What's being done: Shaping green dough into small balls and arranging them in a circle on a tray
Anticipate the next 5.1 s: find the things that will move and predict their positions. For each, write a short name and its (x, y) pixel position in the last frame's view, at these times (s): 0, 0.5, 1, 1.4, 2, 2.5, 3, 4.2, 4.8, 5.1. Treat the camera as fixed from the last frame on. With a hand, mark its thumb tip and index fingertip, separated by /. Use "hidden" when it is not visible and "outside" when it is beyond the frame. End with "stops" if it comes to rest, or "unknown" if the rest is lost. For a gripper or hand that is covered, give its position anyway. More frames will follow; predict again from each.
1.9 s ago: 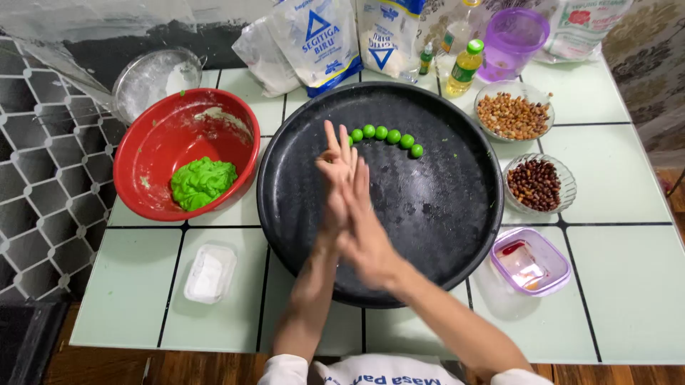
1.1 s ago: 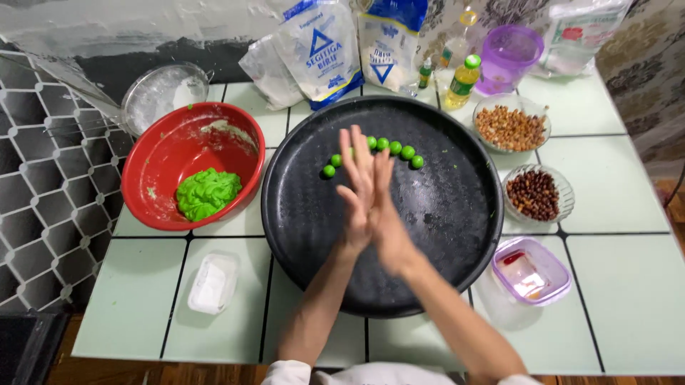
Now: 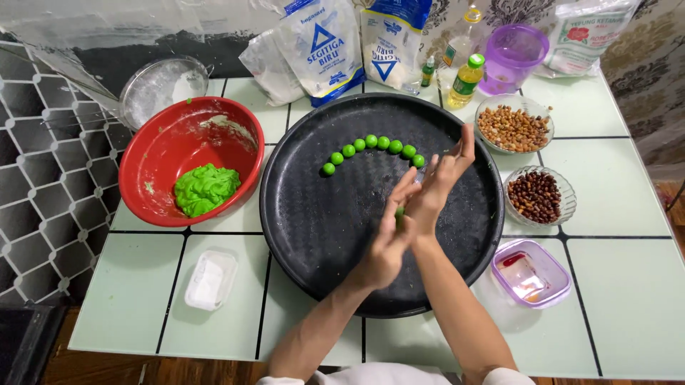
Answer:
small piece of green dough: (399, 213) (373, 181) (385, 173) (375, 187) (385, 178) (365, 180) (377, 184) stops
left hand: (406, 218)/(419, 178) (354, 171)/(379, 162) (372, 178)/(379, 156) (363, 181)/(382, 172) (367, 178)/(378, 167) (349, 173)/(369, 162) (375, 177)/(389, 168) (362, 176)/(376, 169) (363, 179)/(377, 166) (354, 175)/(375, 170)
right hand: (450, 163)/(468, 127) (371, 197)/(388, 156) (388, 183)/(390, 153) (384, 189)/(390, 160) (393, 178)/(394, 155) (392, 187)/(390, 163) (377, 196)/(394, 155) (384, 195)/(389, 155) (379, 188)/(388, 153) (384, 194)/(392, 161)

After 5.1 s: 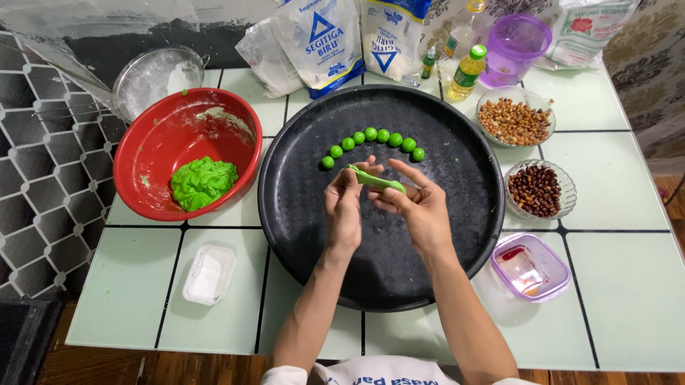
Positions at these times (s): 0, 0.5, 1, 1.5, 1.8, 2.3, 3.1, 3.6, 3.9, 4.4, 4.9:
small piece of green dough: (376, 181) (353, 179) (377, 184) (353, 180) (384, 179) (389, 176) (375, 190) (357, 183) (381, 188) (359, 173) (383, 187)
left hand: (355, 169)/(375, 165) (351, 177)/(363, 171) (356, 174)/(378, 167) (361, 176)/(381, 179) (385, 203)/(376, 158) (371, 180)/(386, 161) (362, 177)/(380, 173) (348, 172)/(363, 167) (370, 189)/(392, 174) (366, 178)/(369, 159) (383, 186)/(371, 150)
right hand: (384, 189)/(393, 155) (383, 192)/(384, 161) (386, 190)/(395, 155) (392, 185)/(389, 160) (387, 188)/(395, 153) (409, 181)/(417, 149) (377, 194)/(386, 159) (392, 188)/(391, 163) (379, 195)/(386, 161) (383, 197)/(387, 154) (384, 200)/(399, 157)

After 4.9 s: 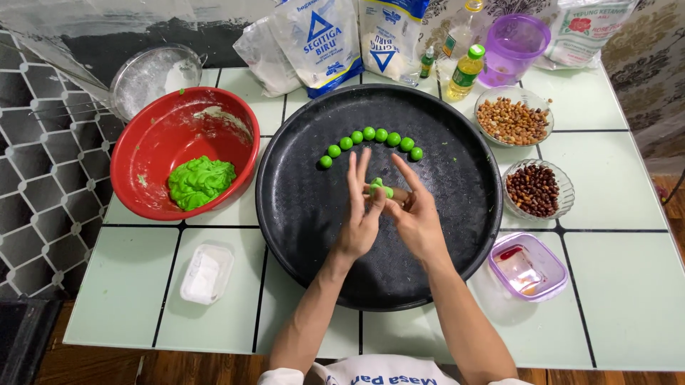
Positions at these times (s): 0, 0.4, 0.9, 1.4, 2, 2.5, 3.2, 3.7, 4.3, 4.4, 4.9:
small piece of green dough: (380, 188) (389, 177) (381, 189) (379, 181) (374, 184) (379, 176) (366, 192) (353, 207) (367, 198) (369, 197) (378, 191)
left hand: (379, 187)/(367, 151) (371, 185)/(381, 163) (353, 184)/(371, 153) (357, 176)/(383, 163) (347, 180)/(371, 167) (362, 176)/(377, 166) (319, 168)/(341, 135) (310, 186)/(321, 117) (386, 190)/(390, 144) (377, 203)/(376, 131) (388, 180)/(393, 164)
right hand: (381, 201)/(395, 158) (387, 192)/(403, 149) (381, 191)/(384, 156) (392, 183)/(401, 152) (370, 200)/(385, 157) (383, 187)/(390, 153) (352, 173)/(357, 131) (355, 222)/(371, 147) (405, 170)/(424, 112) (412, 164)/(433, 108) (417, 167)/(445, 122)

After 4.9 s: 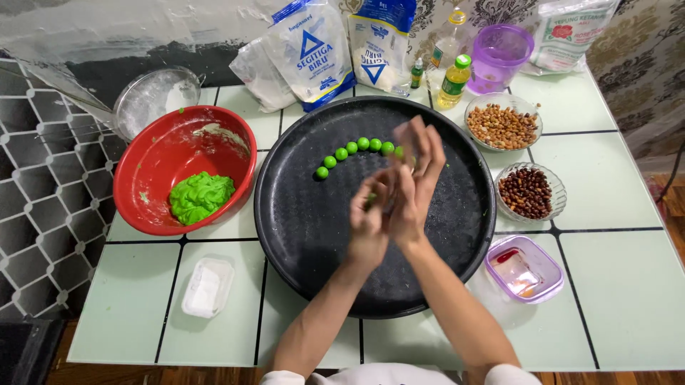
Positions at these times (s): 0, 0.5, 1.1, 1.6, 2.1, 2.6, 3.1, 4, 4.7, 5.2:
small piece of green dough: (370, 198) (370, 187) (372, 190) (360, 181) (373, 208) (371, 217) (370, 220) (364, 193) (379, 164) (377, 173)
left hand: (381, 187)/(386, 171) (353, 167)/(374, 152) (340, 170)/(393, 167) (347, 169)/(361, 153) (371, 189)/(374, 161) (350, 202)/(351, 121) (350, 190)/(352, 126) (360, 173)/(366, 166) (359, 163)/(370, 152) (368, 163)/(384, 155)
right hand: (405, 172)/(430, 129) (420, 175)/(397, 147) (416, 184)/(393, 151) (413, 191)/(382, 164) (381, 217)/(376, 162) (379, 222)/(386, 171) (368, 258)/(374, 175) (397, 165)/(384, 153) (383, 172)/(384, 144) (380, 166)/(371, 148)

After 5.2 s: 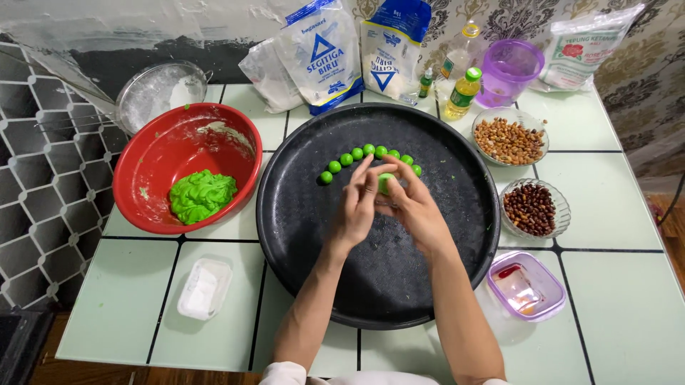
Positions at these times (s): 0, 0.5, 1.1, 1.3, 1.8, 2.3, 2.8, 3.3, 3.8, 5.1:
small piece of green dough: (385, 184) (383, 173) (379, 186) (378, 184) (389, 162) (381, 193) (380, 200) (384, 193) (360, 170) (381, 183)
left hand: (377, 173)/(393, 166) (361, 169)/(379, 160) (371, 176)/(390, 172) (382, 177)/(373, 151) (376, 175)/(385, 163) (367, 181)/(392, 168) (367, 182)/(377, 153) (392, 192)/(392, 175) (372, 177)/(358, 152) (369, 173)/(368, 141)
right hand: (389, 177)/(380, 157) (394, 177)/(398, 150) (385, 179)/(383, 153) (388, 181)/(383, 155) (395, 172)/(392, 152) (384, 185)/(385, 157) (372, 199)/(380, 162) (392, 185)/(395, 162) (408, 177)/(384, 149) (380, 194)/(385, 158)

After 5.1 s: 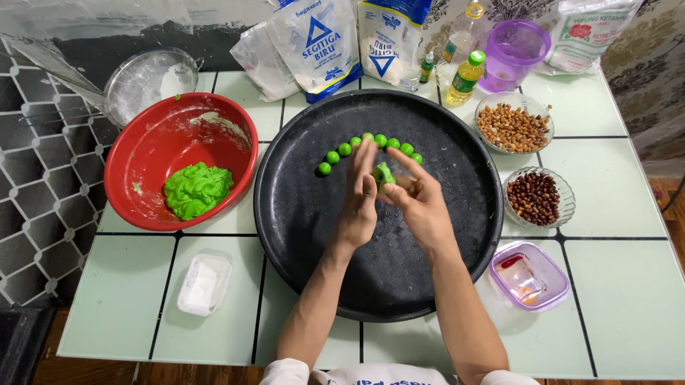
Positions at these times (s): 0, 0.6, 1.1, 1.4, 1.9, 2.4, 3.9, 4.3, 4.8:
small piece of green dough: (383, 175) (370, 157) (389, 185) (394, 165) (388, 177) (394, 164) (381, 178) (388, 186) (361, 173)
left hand: (371, 166)/(369, 132) (364, 172)/(365, 151) (397, 184)/(404, 159) (377, 164)/(391, 152) (364, 173)/(383, 142) (384, 170)/(390, 148) (367, 176)/(372, 140) (372, 167)/(392, 168) (360, 163)/(378, 161)
right hand: (382, 187)/(386, 148) (383, 186)/(383, 145) (393, 182)/(399, 148) (411, 166)/(413, 136) (387, 179)/(393, 144) (403, 173)/(412, 140) (379, 186)/(385, 147) (388, 189)/(395, 149) (405, 172)/(409, 142)

